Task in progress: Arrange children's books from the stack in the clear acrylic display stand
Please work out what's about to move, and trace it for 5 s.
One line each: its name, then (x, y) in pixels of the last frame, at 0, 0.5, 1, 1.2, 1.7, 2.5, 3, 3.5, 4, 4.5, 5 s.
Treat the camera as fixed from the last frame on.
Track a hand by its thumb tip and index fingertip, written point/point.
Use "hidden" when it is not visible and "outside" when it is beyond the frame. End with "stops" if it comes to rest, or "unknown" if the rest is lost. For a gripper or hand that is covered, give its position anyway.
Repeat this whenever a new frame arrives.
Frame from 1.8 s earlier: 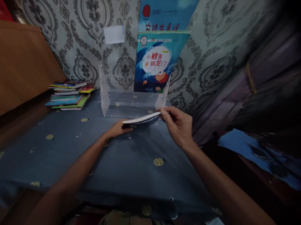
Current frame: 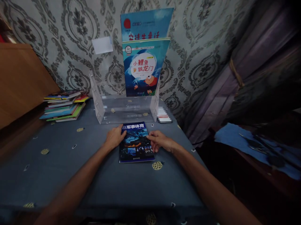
dark blue military magazine: (136, 142) (137, 139) (138, 139) (137, 139) (137, 140) (138, 139) (137, 140) (137, 139) (137, 139) (136, 140) (128, 140)
left hand: (125, 130)/(123, 125) (126, 129)/(126, 124) (127, 128)/(127, 127) (126, 128)/(127, 127) (126, 128)/(127, 127) (127, 128)/(128, 127) (139, 129)/(147, 127) (142, 135)/(150, 135) (145, 144)/(152, 143) (153, 164)/(154, 154) (142, 149)/(138, 145)
right hand: (142, 135)/(148, 138) (146, 135)/(149, 136) (148, 132)/(148, 133) (139, 132)/(135, 131) (135, 130)/(132, 126) (148, 126)/(143, 122) (149, 122)/(146, 117) (149, 122)/(145, 117) (148, 123)/(144, 118) (149, 123)/(144, 119) (150, 126)/(144, 123)

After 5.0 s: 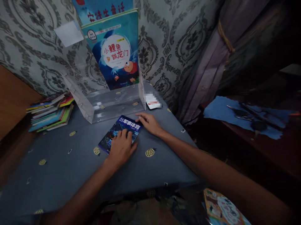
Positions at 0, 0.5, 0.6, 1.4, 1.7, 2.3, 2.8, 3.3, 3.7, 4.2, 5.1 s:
left hand: (134, 141)/(130, 138) (135, 135)/(131, 136) (134, 135)/(131, 137) (113, 143)/(114, 139) (121, 154)/(120, 143) (124, 151)/(126, 143) (126, 152)/(126, 144) (116, 128)/(112, 122) (113, 127)/(112, 122) (100, 127)/(104, 124) (101, 128)/(104, 126)
right hand: (139, 117)/(134, 115) (140, 114)/(136, 113) (141, 113)/(136, 112) (135, 121)/(132, 119) (135, 120)/(130, 115) (132, 125)/(127, 118) (130, 136)/(127, 123) (123, 144)/(123, 129) stops

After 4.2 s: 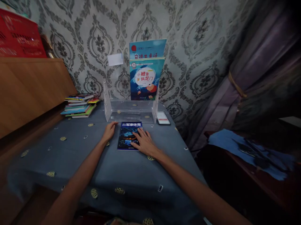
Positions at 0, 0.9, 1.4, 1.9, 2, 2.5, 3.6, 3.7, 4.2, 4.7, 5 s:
dark blue military magazine: (130, 136) (129, 136) (130, 136) (131, 135) (131, 136) (133, 137) (134, 133) (134, 134) (135, 134) (135, 135) (136, 136)
left hand: (115, 125)/(118, 123) (115, 125)/(118, 125) (122, 128)/(123, 128) (123, 126)/(124, 124) (123, 127)/(123, 125) (125, 128)/(125, 127) (124, 127)/(125, 123) (124, 127)/(125, 123) (125, 126)/(127, 123) (126, 128)/(127, 125) (126, 112)/(128, 107)
right hand: (130, 143)/(132, 133) (130, 142)/(132, 133) (136, 137)/(136, 132) (137, 137)/(136, 131) (137, 138)/(137, 131) (140, 136)/(138, 129) (143, 130)/(145, 125) (143, 130)/(145, 125) (143, 128)/(143, 128) stops

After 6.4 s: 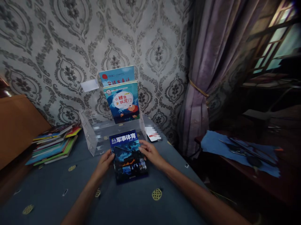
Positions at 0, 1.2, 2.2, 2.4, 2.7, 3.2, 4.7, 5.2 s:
dark blue military magazine: (128, 156) (129, 114) (129, 116) stops
left hand: (116, 153)/(118, 151) (118, 118)/(119, 115) (117, 122)/(119, 123) (117, 123)/(119, 121) (117, 123)/(119, 121) (117, 122)/(119, 120) (86, 119)/(88, 117) (68, 130)/(64, 127)
right hand: (137, 147)/(135, 143) (139, 113)/(137, 108) (142, 115)/(138, 113) (143, 116)/(137, 112) (142, 116)/(137, 112) (142, 117)/(138, 114) (110, 158)/(107, 162) (110, 163)/(108, 167)

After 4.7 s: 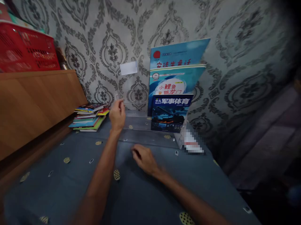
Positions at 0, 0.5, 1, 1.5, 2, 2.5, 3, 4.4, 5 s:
black book with pink trim: (89, 108) (90, 107) (92, 109) (88, 109) (86, 118) (88, 142) (90, 149) (138, 191) (157, 182)
left hand: (121, 103)/(123, 101) (100, 109)/(98, 105) (98, 109)/(92, 109) (85, 114)/(85, 113) (82, 129)/(85, 126) (82, 153)/(88, 148) (92, 136)/(90, 134) (139, 161)/(135, 156) (171, 180)/(168, 167)
right hand: (135, 151)/(132, 153) (134, 155)/(130, 157) (134, 154)/(130, 156) (133, 154)/(129, 156) (133, 155)/(129, 156) (133, 155)/(129, 155) (133, 155)/(129, 155) (161, 164)/(155, 160) (172, 160)/(164, 151)

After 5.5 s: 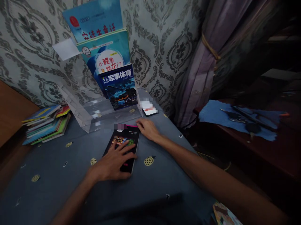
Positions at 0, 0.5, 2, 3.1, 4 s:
black book with pink trim: (122, 149) (118, 146) (119, 144) (120, 146) (122, 142)
left hand: (130, 173)/(136, 159) (135, 142)/(130, 139) (133, 140)/(130, 140) (117, 146)/(115, 141) (128, 159)/(130, 152)
right hand: (138, 124)/(135, 123) (141, 122)/(137, 122) (139, 123)/(135, 124) (134, 126)/(131, 126) (128, 140)/(125, 131)

